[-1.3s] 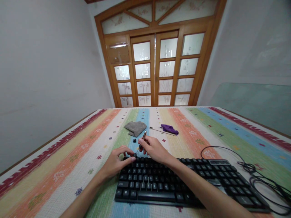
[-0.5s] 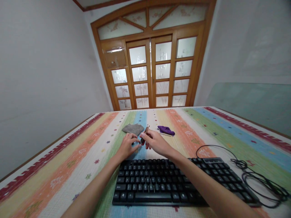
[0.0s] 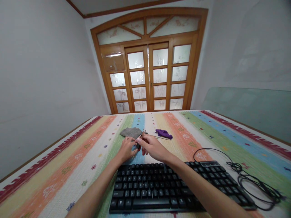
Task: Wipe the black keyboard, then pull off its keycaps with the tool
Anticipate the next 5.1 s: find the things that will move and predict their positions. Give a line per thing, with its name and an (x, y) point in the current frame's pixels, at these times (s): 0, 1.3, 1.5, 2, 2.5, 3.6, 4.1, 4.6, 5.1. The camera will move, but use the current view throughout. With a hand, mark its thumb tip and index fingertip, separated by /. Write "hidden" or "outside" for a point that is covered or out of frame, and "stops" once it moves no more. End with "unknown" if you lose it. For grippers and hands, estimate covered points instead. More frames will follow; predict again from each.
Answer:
wire keycap puller: (140, 140) (139, 150) (142, 152) (141, 153) (128, 153) (144, 144) (150, 140) (150, 140) (145, 149)
black keycap: hidden hidden hidden hidden hidden (138, 163) (141, 145) stops
left hand: (137, 149)/(136, 149) (132, 150)/(136, 150) (133, 155)/(136, 155) (130, 160)/(133, 160) (130, 161)/(133, 165) (136, 162)/(137, 160) (141, 147)/(141, 145) (141, 148)/(141, 146) (139, 148)/(140, 147)
right hand: (137, 140)/(138, 146) (135, 153)/(137, 159) (137, 154)/(138, 161) (136, 155)/(137, 159) (125, 156)/(128, 159) (139, 146)/(142, 152) (146, 139)/(148, 145) (145, 141)/(148, 148) (141, 155)/(146, 160)

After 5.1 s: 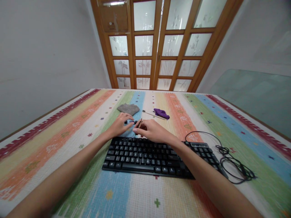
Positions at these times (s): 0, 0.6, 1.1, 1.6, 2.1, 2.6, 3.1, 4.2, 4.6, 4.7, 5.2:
wire keycap puller: (138, 125) (132, 129) (134, 126) (139, 121) (145, 117) (147, 116) (147, 117) (145, 124) (147, 131) (147, 132) (144, 131)
black keycap: hidden hidden hidden (134, 135) (139, 130) (140, 128) (137, 121) (139, 123) stops
left hand: (133, 123)/(134, 122) (128, 133)/(129, 135) (127, 134)/(131, 135) (134, 138)/(136, 130) (139, 134)/(138, 129) (140, 130)/(139, 127) (139, 123)/(140, 121) (135, 125)/(136, 122) stops
right hand: (133, 130)/(137, 135) (126, 135)/(130, 136) (129, 124)/(133, 132) (135, 121)/(137, 128) (141, 118)/(142, 123) (143, 115)/(144, 122) (142, 119)/(144, 123) (140, 129)/(141, 130) (140, 136)/(142, 137) (141, 137)/(142, 139) (139, 133)/(140, 136)

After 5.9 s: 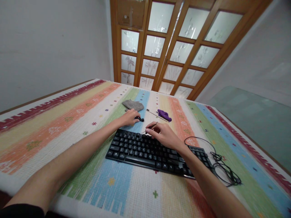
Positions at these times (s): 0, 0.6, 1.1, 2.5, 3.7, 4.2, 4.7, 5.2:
wire keycap puller: (151, 128) (150, 129) (149, 129) (147, 122) (165, 118) (163, 119) (156, 127) (156, 130)
black keycap: hidden hidden hidden (141, 134) (146, 120) stops
left hand: (138, 121)/(139, 119) (138, 119)/(140, 116) (130, 130)/(132, 129) (141, 135)/(142, 130) (146, 122)/(145, 121) (145, 122)/(146, 119) (144, 130)/(142, 132) (142, 134)/(140, 138)
right hand: (146, 130)/(146, 132) (146, 130)/(145, 132) (146, 128)/(146, 132) (145, 119)/(145, 125) (162, 116)/(161, 121) (160, 118)/(159, 123) (150, 129)/(150, 132) (150, 133)/(152, 136)

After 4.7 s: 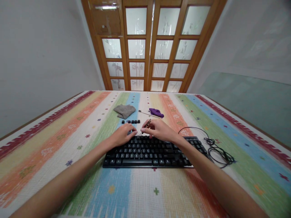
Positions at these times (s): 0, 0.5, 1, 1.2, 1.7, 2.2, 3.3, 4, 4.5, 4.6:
wire keycap puller: (146, 126) (147, 129) (143, 141) (138, 137) (140, 131) (145, 127) (143, 136) (145, 133) (146, 128) (147, 128)
black keyboard: (156, 152) (155, 153) (156, 164) stops
black keycap: hidden hidden hidden hidden hidden hidden hidden (138, 145) (140, 136) (140, 138)
left hand: (137, 132)/(136, 133) (136, 136)/(135, 140) (135, 142)/(135, 147) (134, 142)/(135, 145) (136, 143)/(138, 143) (139, 144)/(138, 143) (135, 150)/(135, 145) (135, 150)/(135, 144) (141, 143)/(142, 134) (142, 143)/(142, 135)
right hand: (140, 130)/(142, 132) (142, 133)/(144, 136) (138, 143)/(139, 144) (133, 142)/(135, 143) (136, 128)/(138, 133) (141, 123)/(142, 128) (138, 141)/(139, 142) (142, 129)/(143, 135) stops

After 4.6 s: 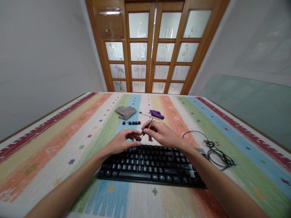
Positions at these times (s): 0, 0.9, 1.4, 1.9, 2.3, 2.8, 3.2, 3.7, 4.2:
wire keycap puller: (146, 129) (150, 127) (154, 125) (156, 123) (155, 125) (154, 129) (150, 138) (141, 139) (147, 128)
black keycap: (140, 138) (143, 136) (142, 123) stops
left hand: (141, 144)/(142, 136) (143, 141)/(142, 137) (143, 125)/(143, 125) (141, 124)/(141, 123) (140, 125)/(141, 121) (137, 127)/(139, 119) (132, 145)/(135, 141) (132, 152)/(136, 148) (134, 149)/(136, 142)
right hand: (143, 130)/(143, 133) (147, 130)/(146, 133) (150, 127)/(150, 128) (152, 128)/(152, 129) (151, 129)/(151, 130) (149, 136)/(149, 136) (148, 139)/(149, 143) (138, 143)/(139, 142) (144, 128)/(144, 129)

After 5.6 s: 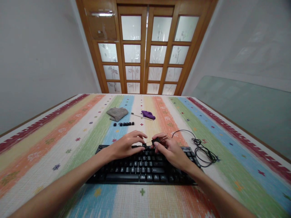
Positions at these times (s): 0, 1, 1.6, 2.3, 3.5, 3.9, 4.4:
wire keycap puller: (156, 141) (157, 140) (150, 142) (133, 141) (148, 136) (156, 132) (157, 130)
black keycap: (145, 146) (135, 123) (134, 123) (134, 123) (134, 123) (134, 123) hidden
black keycap: hidden hidden hidden hidden (140, 144) (145, 137) (140, 123)
left hand: (144, 149)/(146, 147) (135, 126)/(135, 122) (126, 148)/(128, 142) (127, 151)/(129, 149) (141, 148)/(140, 145) (145, 140)/(145, 139) (139, 123)/(139, 123)
right hand: (154, 143)/(152, 143) (155, 143)/(153, 141) (148, 145)/(147, 145) (131, 145)/(132, 146) (146, 138)/(145, 138) (153, 132)/(152, 133) (155, 129)/(154, 130)

